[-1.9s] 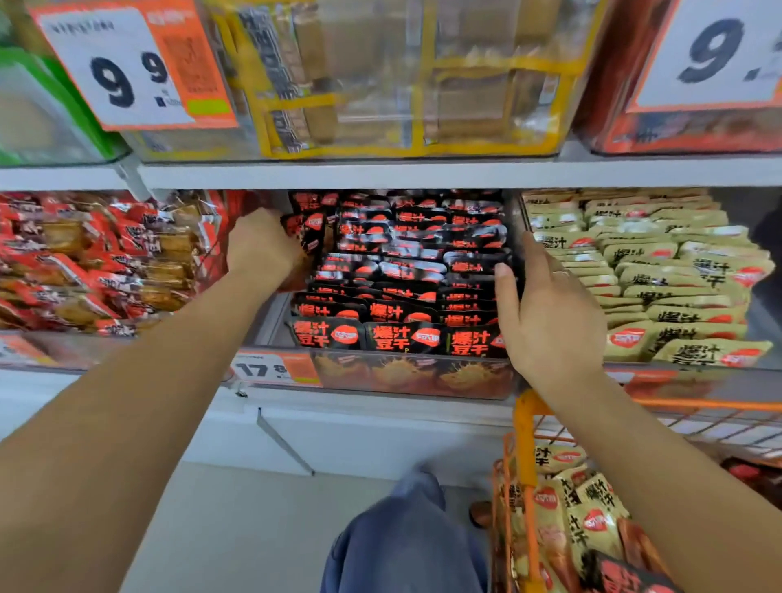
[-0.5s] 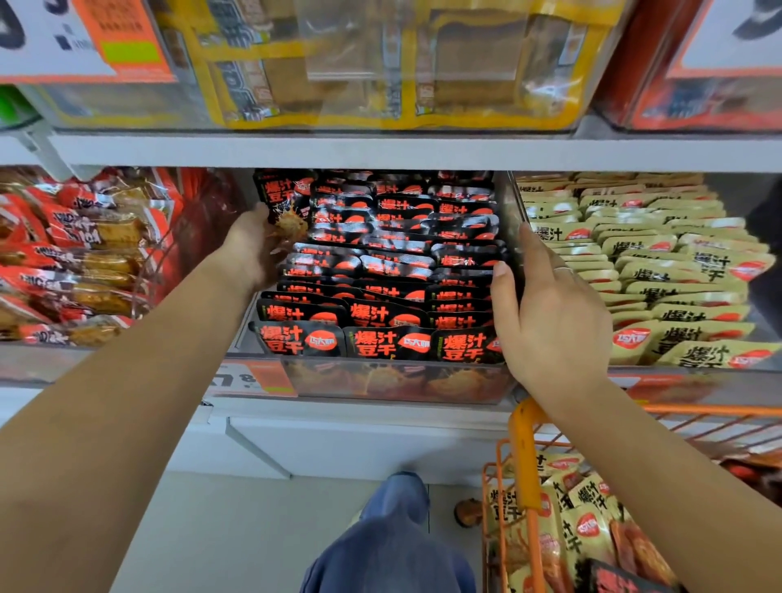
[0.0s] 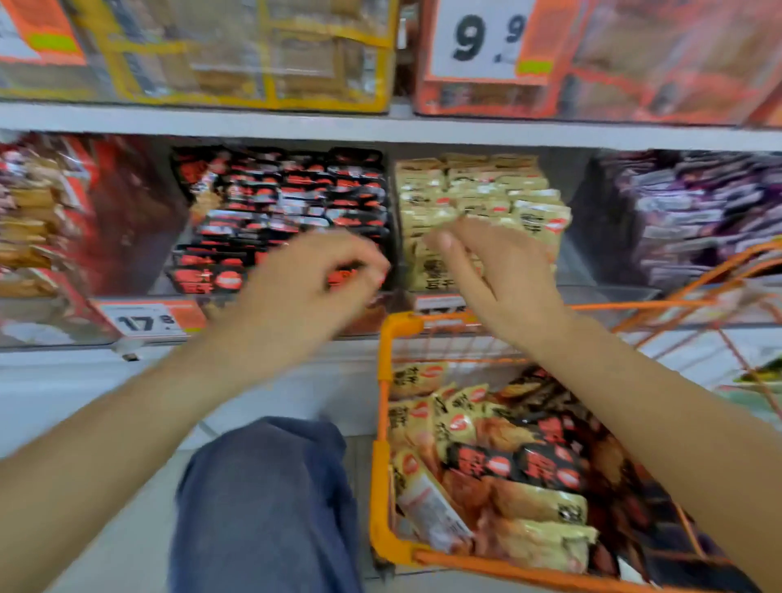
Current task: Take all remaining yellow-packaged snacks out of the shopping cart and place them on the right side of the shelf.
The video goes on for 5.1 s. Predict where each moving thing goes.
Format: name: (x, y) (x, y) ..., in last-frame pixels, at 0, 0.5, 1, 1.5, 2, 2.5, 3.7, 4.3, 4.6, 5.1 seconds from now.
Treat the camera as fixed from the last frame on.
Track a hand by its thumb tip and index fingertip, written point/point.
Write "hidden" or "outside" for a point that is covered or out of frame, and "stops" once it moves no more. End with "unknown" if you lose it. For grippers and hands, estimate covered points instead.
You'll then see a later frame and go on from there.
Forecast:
black and orange snack packet: (474, 477) (472, 477) (495, 410) (267, 315) (177, 210) (205, 188) (196, 193) stops
black and orange snack packet: hidden hidden hidden hidden hidden hidden (536, 451) (544, 435) (538, 398) (263, 300)
left hand: (383, 268)/(394, 269) (481, 392)/(470, 376) (468, 342)/(477, 326) (266, 273)/(266, 283) (177, 199)/(167, 207) (187, 203)/(171, 213) (523, 383)/(519, 378) (504, 356)/(486, 345) (501, 309)/(480, 315) (254, 263)/(239, 255)
right hand: (445, 232)/(430, 243) (493, 466)/(505, 459) (514, 347)/(519, 361) (392, 265)/(385, 271) (356, 212)/(369, 197) (359, 214)/(368, 221) (541, 342)/(555, 352) (545, 385)/(553, 395) (547, 327)/(550, 331) (350, 241)/(354, 236)

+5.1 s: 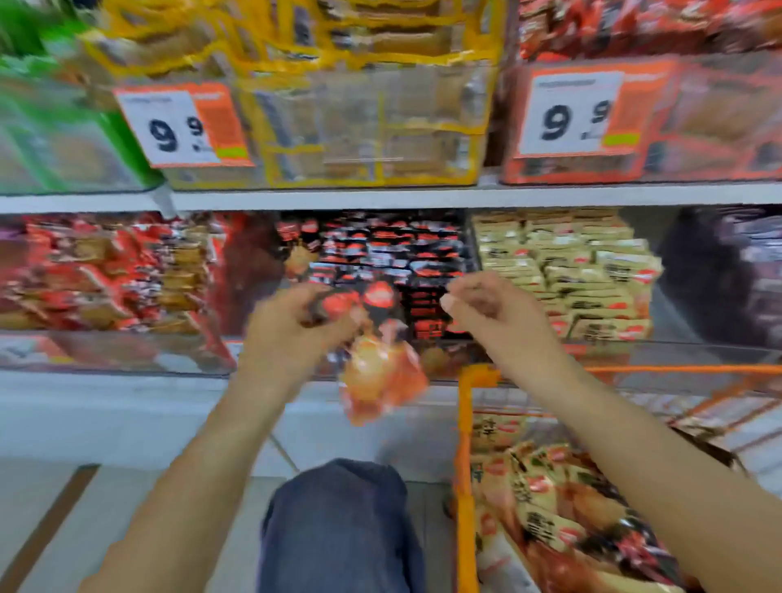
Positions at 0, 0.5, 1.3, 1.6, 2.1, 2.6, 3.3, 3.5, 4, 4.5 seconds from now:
black and orange snack packet: (371, 350) (296, 260) (301, 250) stops
black and orange snack packet: hidden hidden hidden hidden hidden hidden (752, 458) (725, 501) (545, 382) (310, 313)
left hand: (361, 315)/(349, 308) (287, 261)/(285, 248) (300, 261)/(294, 253) (304, 239)/(319, 261) (299, 227)/(307, 228) (628, 513)/(604, 484) (606, 438)/(607, 406) (720, 488)/(677, 395) (539, 373)/(521, 357) (307, 290)/(291, 277)
right hand: (443, 297)/(446, 291) (444, 262)/(458, 247) (446, 264)/(453, 264) (446, 264)/(453, 265) (458, 244)/(450, 246) (734, 510)/(746, 500) outside (709, 436)/(718, 452) (570, 387)/(547, 375) (398, 318)/(392, 303)

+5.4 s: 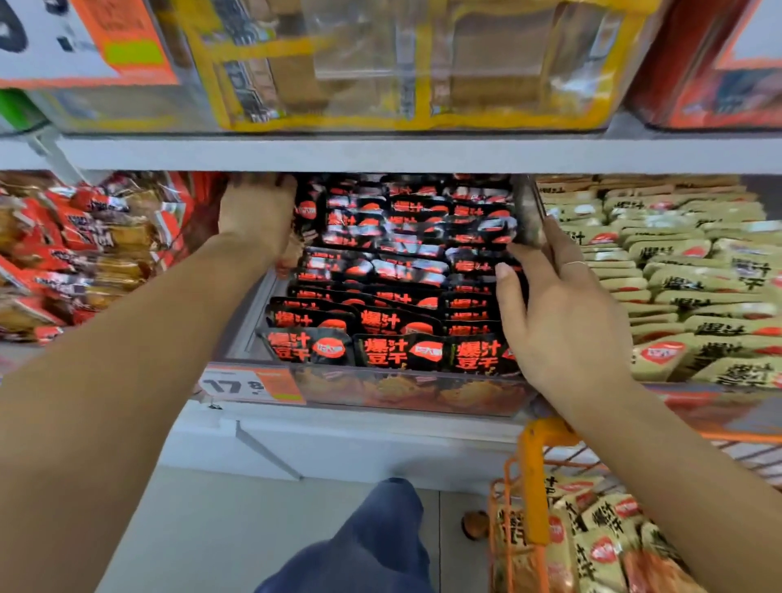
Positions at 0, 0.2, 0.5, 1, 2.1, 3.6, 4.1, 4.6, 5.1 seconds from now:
black and orange snack packet: (297, 227) (299, 226) (293, 247) (293, 247) (293, 247) hidden hidden hidden hidden
black and orange snack packet: hidden hidden hidden hidden outside (293, 239) (284, 236) (290, 230) (284, 235)
left hand: (268, 220)/(274, 183) (283, 227)/(277, 175) (470, 308)/(471, 291) outside outside (264, 233)/(278, 193) (302, 254)/(305, 270) (285, 204)/(297, 242) (391, 303)/(403, 280)
right hand: (506, 265)/(514, 252) (504, 264)/(514, 251) (519, 257)/(540, 218) outside outside (524, 278)/(518, 281) (527, 281)/(518, 284) (526, 281)/(518, 286) (686, 286)/(631, 263)

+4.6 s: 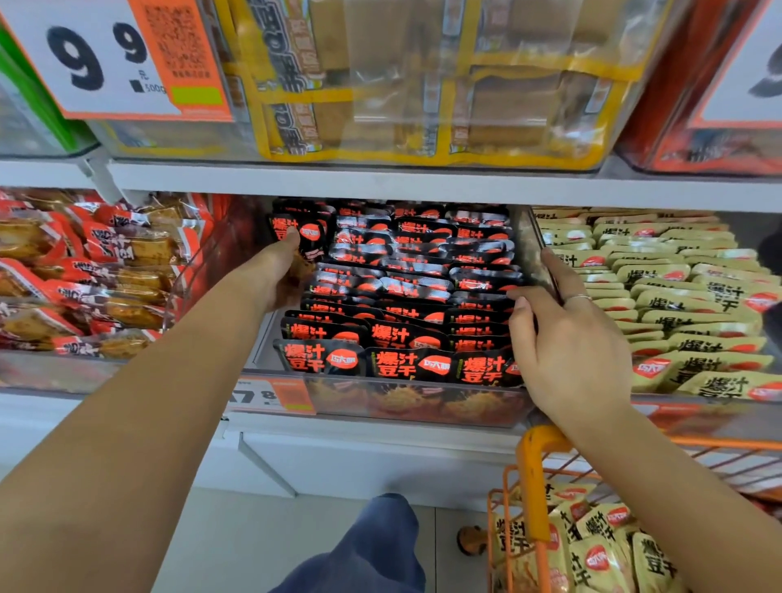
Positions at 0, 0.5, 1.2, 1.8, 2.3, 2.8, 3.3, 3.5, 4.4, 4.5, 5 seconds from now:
black and orange snack packet: hidden outside outside outside (611, 571) (258, 294) (299, 256) (300, 253) (296, 261) stops
left hand: (298, 223)/(309, 259) (410, 316)/(420, 296) (727, 587)/(700, 561) (778, 488)/(688, 432) (602, 542)/(620, 513) (253, 292)/(233, 270) (276, 249)/(279, 216) (269, 233)/(279, 192) (277, 261)/(287, 219) (327, 277)/(349, 253) outside/(678, 588)
right hand: (526, 299)/(518, 304) (670, 305)/(622, 284) outside outside (601, 431)/(605, 438) (498, 304)/(498, 295) (490, 296)/(491, 300) (491, 296)/(491, 297) (508, 308)/(487, 298) (575, 336)/(538, 320) outside

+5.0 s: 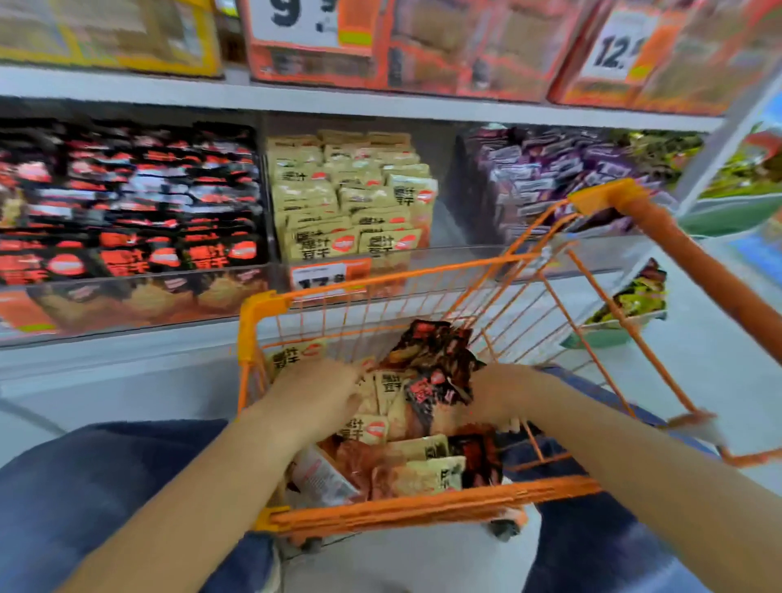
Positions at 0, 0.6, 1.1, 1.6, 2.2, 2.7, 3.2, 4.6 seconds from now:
black and orange snack packet: hidden (408, 330) (179, 275) outside (15, 180) (12, 196) outside outside
left hand: (372, 385)/(366, 373) (387, 314)/(382, 279) (221, 287)/(149, 215) outside (29, 200)/outside (30, 206)/(36, 231) outside (338, 308)/(354, 307)
right hand: (450, 417)/(489, 410) (408, 306)/(409, 306) (199, 261)/(194, 248) (204, 194)/(226, 195) (228, 202)/(238, 215) (227, 201)/(238, 213) (221, 202)/(233, 212) (392, 288)/(415, 310)

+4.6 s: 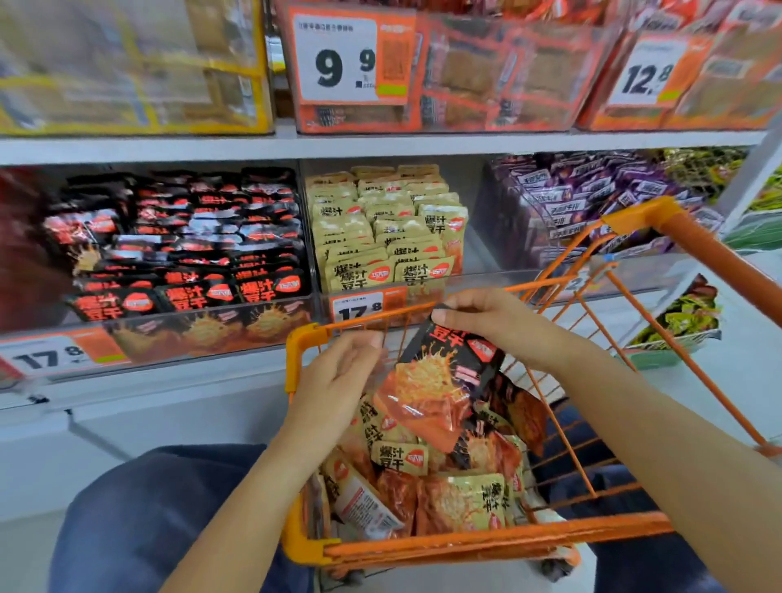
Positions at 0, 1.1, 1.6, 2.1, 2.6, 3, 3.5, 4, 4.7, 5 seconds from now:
black and orange snack packet: (437, 379) (90, 246) (106, 251) (110, 238) (89, 245) (89, 245) (89, 245) (89, 245) hidden hidden
black and orange snack packet: hidden hidden hidden hidden hidden (454, 440) (462, 442) (389, 353) outside (65, 247)
left hand: (379, 338)/(395, 336) (58, 245)/(64, 231) (80, 257)/(82, 189) (77, 242)/(93, 188) (81, 234)/(53, 185) (410, 396)/(407, 377) (396, 389)/(389, 365) (324, 310)/(350, 310) outside (63, 239)/(66, 223)
right hand: (430, 316)/(453, 338) (255, 240)/(275, 248) (261, 240)/(274, 245) (260, 241)/(273, 245) (264, 248)/(257, 247) (436, 363)/(444, 362) (466, 449)/(464, 406) (414, 314)/(400, 316) (251, 245)/(272, 228) (265, 242)/(282, 248)

